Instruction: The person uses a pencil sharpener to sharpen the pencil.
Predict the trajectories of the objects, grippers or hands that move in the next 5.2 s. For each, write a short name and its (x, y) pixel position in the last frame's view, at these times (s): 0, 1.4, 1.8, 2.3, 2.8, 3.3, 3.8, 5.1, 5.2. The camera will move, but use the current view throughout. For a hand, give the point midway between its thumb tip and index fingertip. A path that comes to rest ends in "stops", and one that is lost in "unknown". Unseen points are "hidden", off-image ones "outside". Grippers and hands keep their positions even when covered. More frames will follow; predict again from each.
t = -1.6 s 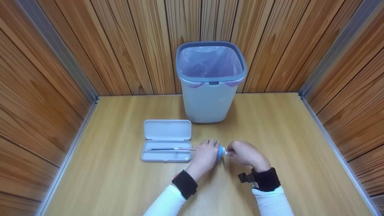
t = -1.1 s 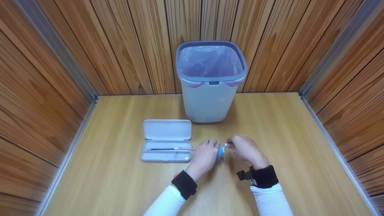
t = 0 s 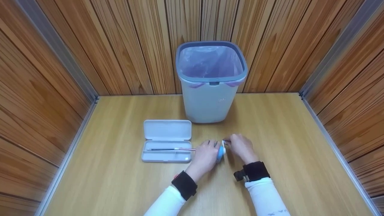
left hand: (221, 148) (220, 149) (220, 149) (221, 150) (215, 149) (203, 152) (206, 150) (202, 151) (202, 151)
right hand: (227, 143) (227, 158) (227, 161) (227, 148) (217, 143) (208, 150) stops

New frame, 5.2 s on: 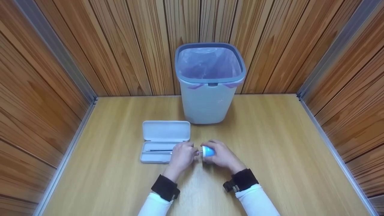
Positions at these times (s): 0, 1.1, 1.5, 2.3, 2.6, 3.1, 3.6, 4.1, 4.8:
red pencil: (187, 152) (184, 154) (167, 152) (164, 146) stops
left hand: (201, 152) (198, 155) (178, 153) (171, 147) (171, 146) (176, 146) (199, 153) (204, 155) (207, 156)

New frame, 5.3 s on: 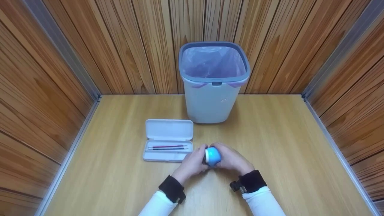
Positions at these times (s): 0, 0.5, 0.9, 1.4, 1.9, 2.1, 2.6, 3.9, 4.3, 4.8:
blue hand-crank pencil sharpener: (213, 157) (213, 156) (213, 157) (215, 157) (218, 157) (219, 157) (220, 157) (224, 157) stops
clear shavings drawer: (207, 161) (207, 162) (206, 162) (206, 161) (207, 161) (207, 161) (206, 161) (192, 111) (190, 80) (194, 63)
left hand: (211, 158) (211, 158) (211, 157) (211, 159) (210, 161) (211, 162) (209, 164) (191, 112) (191, 81) (194, 64)
right hand: (213, 157) (212, 157) (212, 158) (213, 159) (219, 159) (219, 159) (219, 159) (225, 158) stops

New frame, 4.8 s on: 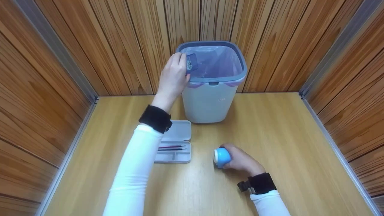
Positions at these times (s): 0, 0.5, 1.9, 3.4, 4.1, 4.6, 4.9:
clear shavings drawer: (190, 63) (194, 61) (199, 69) (196, 130) (205, 157) (207, 160) (208, 160)
left hand: (190, 64) (197, 62) (205, 69) (197, 130) (205, 157) (209, 160) (210, 160)

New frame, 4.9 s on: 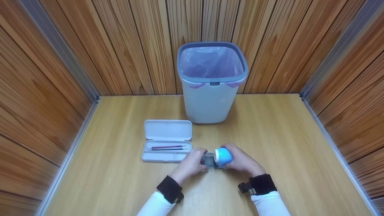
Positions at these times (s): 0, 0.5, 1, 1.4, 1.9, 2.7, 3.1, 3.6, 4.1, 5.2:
blue hand-crank pencil sharpener: (224, 157) (223, 157) (223, 157) (224, 157) (223, 157) (222, 157) (223, 157) (223, 156) (219, 148) (216, 137)
left hand: (211, 160) (210, 160) (210, 160) (211, 162) (218, 162) (220, 158) (222, 157) (222, 155) (218, 146) (213, 134)
right hand: (224, 158) (224, 158) (224, 158) (224, 158) (224, 157) (223, 157) (223, 157) (223, 156) (220, 149) (219, 136)

